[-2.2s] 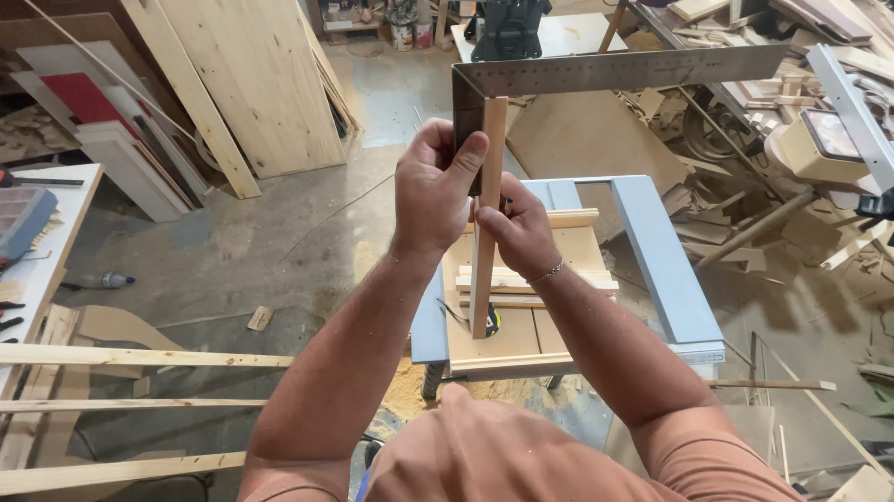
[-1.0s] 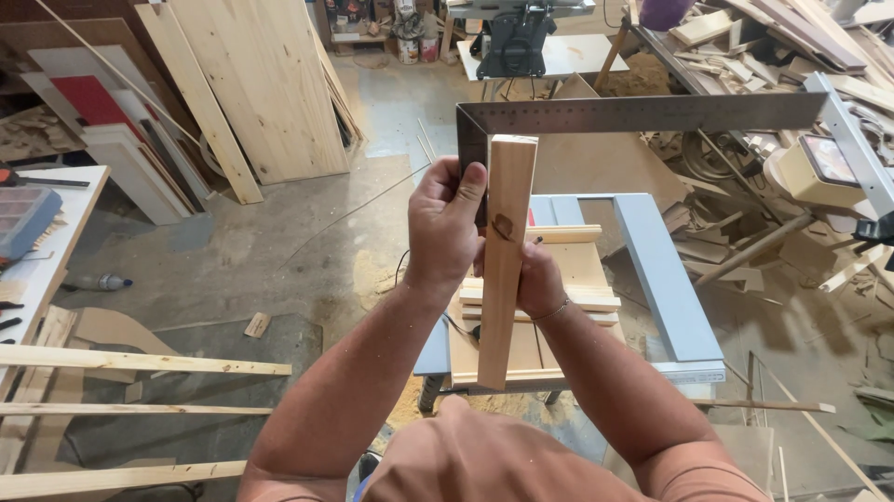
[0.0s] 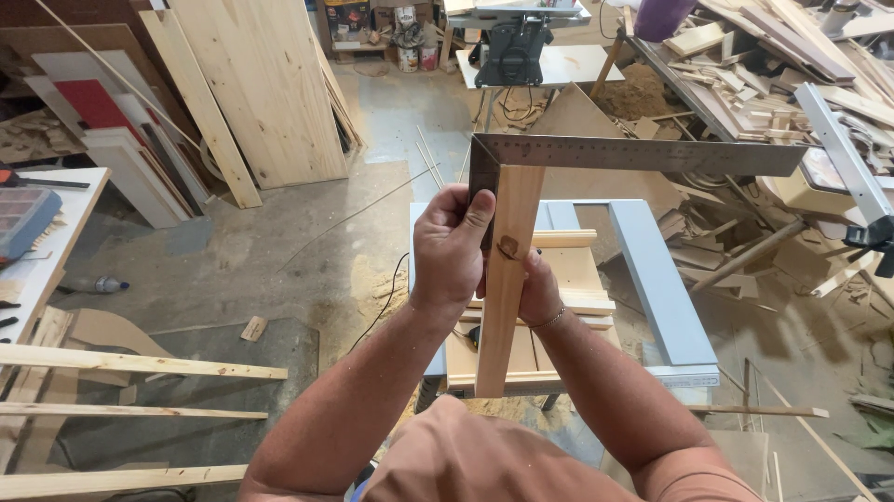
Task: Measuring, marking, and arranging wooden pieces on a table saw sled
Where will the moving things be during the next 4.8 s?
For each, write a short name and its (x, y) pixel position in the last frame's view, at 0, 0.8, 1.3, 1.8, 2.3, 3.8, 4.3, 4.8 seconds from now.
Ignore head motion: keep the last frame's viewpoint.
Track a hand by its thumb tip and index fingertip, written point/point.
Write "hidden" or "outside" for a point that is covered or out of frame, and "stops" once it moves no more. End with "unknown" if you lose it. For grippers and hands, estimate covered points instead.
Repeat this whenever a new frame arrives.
metal try square: (603, 153) (611, 149) (613, 153) (608, 144) (597, 144) outside hidden hidden
pine slat with a dark knot: (506, 279) (506, 281) (511, 274) (510, 273) (503, 276) (318, 351) (333, 412) (328, 430)
red pencil: (538, 252) (536, 242) (541, 241) (539, 238) (531, 238) (333, 335) hidden hidden
left hand: (488, 192)/(494, 200) (483, 188)/(489, 199) (507, 194)/(507, 200) (498, 189)/(499, 196) (487, 191)/(487, 200) outside unknown
right hand: (528, 254)/(483, 255) (521, 241)/(492, 269) (528, 231)/(508, 257) (524, 229)/(502, 249) (516, 233)/(503, 257) (317, 332)/(318, 363) (336, 383)/(338, 405) (335, 395)/(322, 426)

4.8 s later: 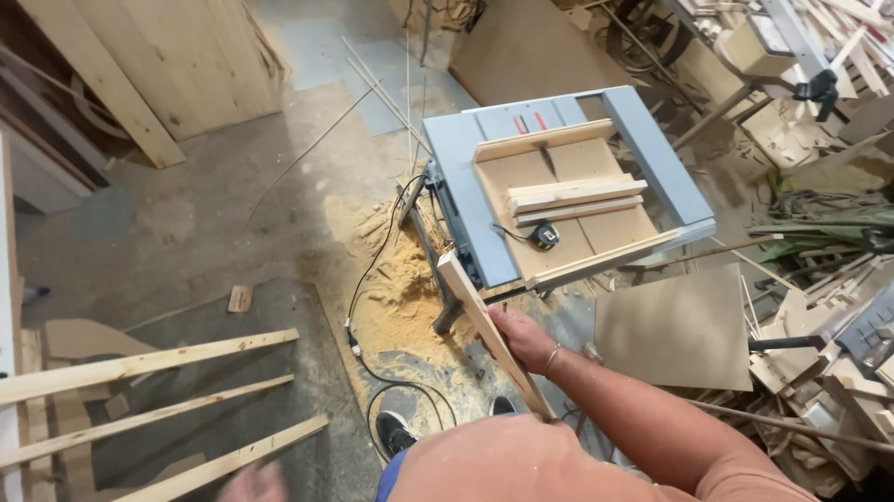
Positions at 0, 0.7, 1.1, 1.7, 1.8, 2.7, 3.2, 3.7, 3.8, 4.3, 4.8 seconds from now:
pine slat with a dark knot: (494, 337) (563, 289) (558, 262) (598, 209) (600, 203) (607, 117) (613, 136) (595, 197) (593, 206) (590, 218) (587, 219)
yellow and black tape measure: (543, 236) (543, 236) (543, 236) hidden hidden hidden (549, 232) (484, 173) stops
red pencil: hidden hidden hidden (673, 192) (675, 184) hidden hidden hidden hidden hidden (622, 210)
left hand: (307, 445)/(301, 443) (578, 323)/(573, 319) (563, 274)/(551, 255) (600, 204)/(601, 191) (595, 204)/(591, 192) (581, 182)/(568, 162) (557, 235)/(547, 220) (496, 181)/(478, 168) (495, 177)/(481, 167) (567, 197)/(568, 183) (573, 193)/(573, 191)
right hand: (492, 305)/(481, 338) (660, 300)/(636, 302) (672, 319)/(660, 329) (667, 194)/(664, 195) (668, 187)/(663, 189) (661, 160)/(662, 160) (664, 176)/(665, 173) (662, 199)/(662, 188) (655, 201)/(657, 192) (633, 209)/(636, 203) (630, 214)/(632, 206)

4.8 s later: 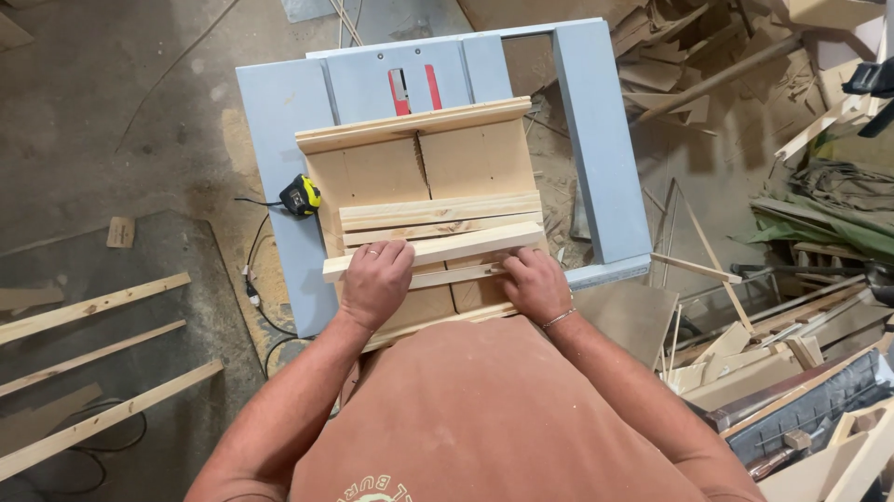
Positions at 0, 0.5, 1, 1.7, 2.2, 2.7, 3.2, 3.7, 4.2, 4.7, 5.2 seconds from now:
pine slat with a dark knot: (444, 278) (447, 288) (451, 288) (442, 282) (439, 282) (443, 281) (436, 285) (433, 276) (440, 258) (438, 266) (395, 245)
plain pine slat: (434, 250) (439, 267) (447, 268) (439, 266) (435, 271) (438, 270) (432, 273) (426, 267) (435, 249) stops
bundle of pine slats: (441, 218) (441, 218) (441, 218) (441, 218) (441, 218) (441, 218) (440, 226) (530, 161) (614, 160) (608, 181) (608, 181)
red pencil: (494, 271) (493, 284) (536, 259) (541, 256) (536, 264) (534, 263) hidden hidden hidden (536, 233) (507, 235)
left hand: (409, 258)/(409, 256) (415, 283)/(414, 270) (402, 294)/(395, 265) (357, 310)/(337, 288) (353, 310)/(336, 298) (370, 308)/(346, 275) (404, 302)/(400, 277) (401, 297)/(392, 274) (402, 281)/(383, 251) (357, 289)/(347, 305) (284, 234)/(255, 231)
right hand: (505, 277)/(508, 269) (498, 287)/(499, 280) (521, 269)/(541, 244) (530, 275)/(539, 246) (530, 275)/(535, 258) (525, 275)/(532, 255) (482, 247)/(472, 201) (559, 228)/(583, 190) (601, 211)/(646, 193) (525, 239)/(533, 251) (521, 257)/(526, 259)

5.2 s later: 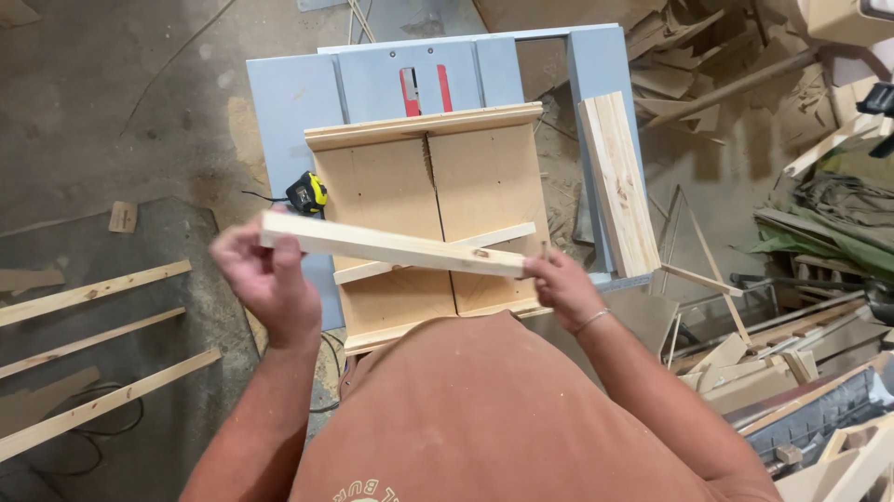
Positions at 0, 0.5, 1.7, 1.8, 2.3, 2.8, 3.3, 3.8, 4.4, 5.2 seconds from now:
pine slat with a dark knot: (398, 248) (392, 140) (415, 174) (417, 174) (420, 179) (423, 186) stops
red pencil: (510, 240) (476, 241) (476, 233) (474, 231) (467, 236) (466, 239) (465, 240) (464, 239) (464, 240) (457, 243)
left hand: (288, 236)/(258, 231) (446, 232)/(429, 206) (432, 209)/(425, 198) (430, 210)/(426, 193) stops
right hand: (523, 262)/(528, 265) (464, 246)/(461, 243) (472, 215)/(457, 240) (471, 215)/(457, 239) (458, 238)/(456, 240) (455, 242)/(454, 245) (456, 241)/(453, 245) (455, 242)/(453, 245) (455, 242)/(453, 246) (449, 246)/(445, 247)

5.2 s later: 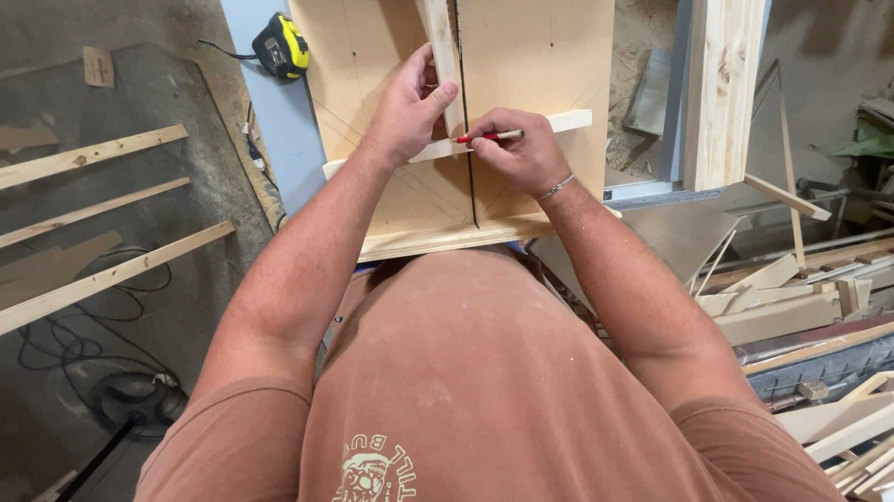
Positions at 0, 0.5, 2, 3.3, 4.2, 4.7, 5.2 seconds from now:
pine slat with a dark knot: (441, 45) (442, 45) outside stops
left hand: (453, 85)/(449, 45) (453, 84)/(449, 45) (416, 170)/(421, 147) stops

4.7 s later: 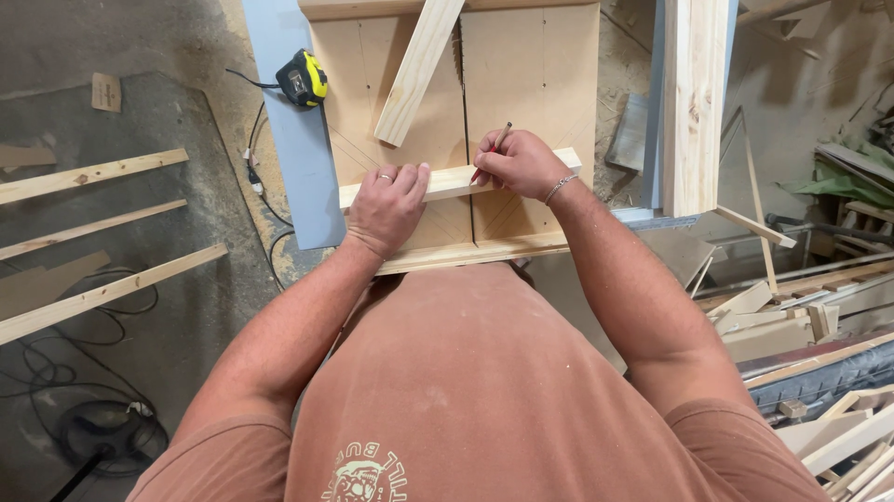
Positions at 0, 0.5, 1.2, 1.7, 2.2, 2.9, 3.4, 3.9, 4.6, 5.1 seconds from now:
bundle of pine slats: (696, 95) (696, 95) (696, 95) (696, 95) (696, 95) (696, 95) (706, 81) (690, 78) outside outside
red pencil: (492, 153) (479, 158) (515, 143) hidden hidden outside hidden hidden hidden hidden
right hand: (480, 163)/(477, 169) (468, 166)/(465, 173) (510, 123)/(495, 158) (707, 471)/(735, 489) (758, 488)/outside (784, 413)/(817, 414) (677, 151)/(755, 122) (677, 159)/(720, 150) outside outside

